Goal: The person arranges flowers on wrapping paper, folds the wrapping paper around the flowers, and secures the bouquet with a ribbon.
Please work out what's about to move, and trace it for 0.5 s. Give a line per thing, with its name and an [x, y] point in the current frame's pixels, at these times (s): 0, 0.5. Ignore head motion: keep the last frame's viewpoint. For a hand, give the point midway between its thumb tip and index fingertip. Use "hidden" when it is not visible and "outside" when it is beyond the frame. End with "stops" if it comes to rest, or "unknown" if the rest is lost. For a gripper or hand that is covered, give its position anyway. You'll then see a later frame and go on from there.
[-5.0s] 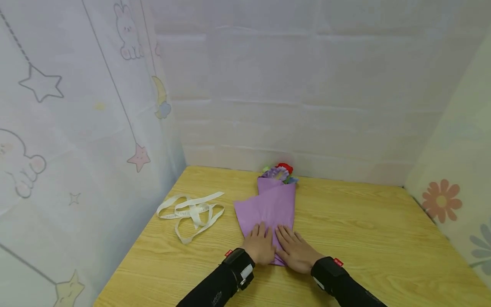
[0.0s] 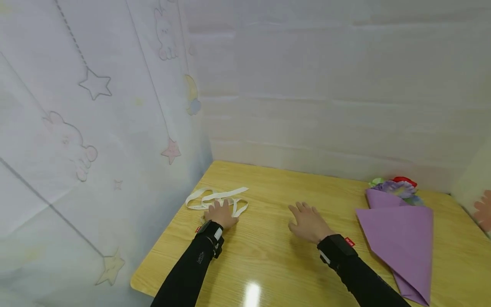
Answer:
white ribbon: [218, 201] [228, 204]
left hand: [239, 211] [260, 216]
right hand: [295, 215] [273, 215]

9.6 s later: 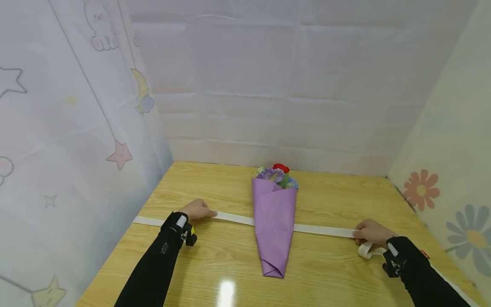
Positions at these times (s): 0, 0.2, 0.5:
left hand: [214, 216] [213, 212] [233, 189]
right hand: [361, 239] [362, 236] [351, 207]

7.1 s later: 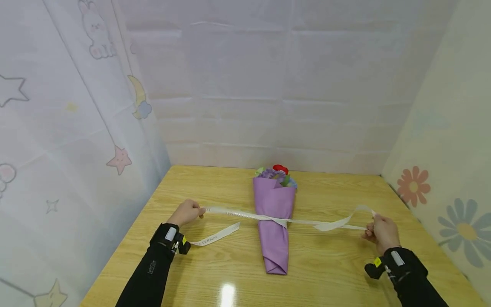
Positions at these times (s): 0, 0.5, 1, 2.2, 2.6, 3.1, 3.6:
left hand: [207, 215] [187, 221] [216, 210] [247, 231] [237, 225] [260, 195] [278, 194]

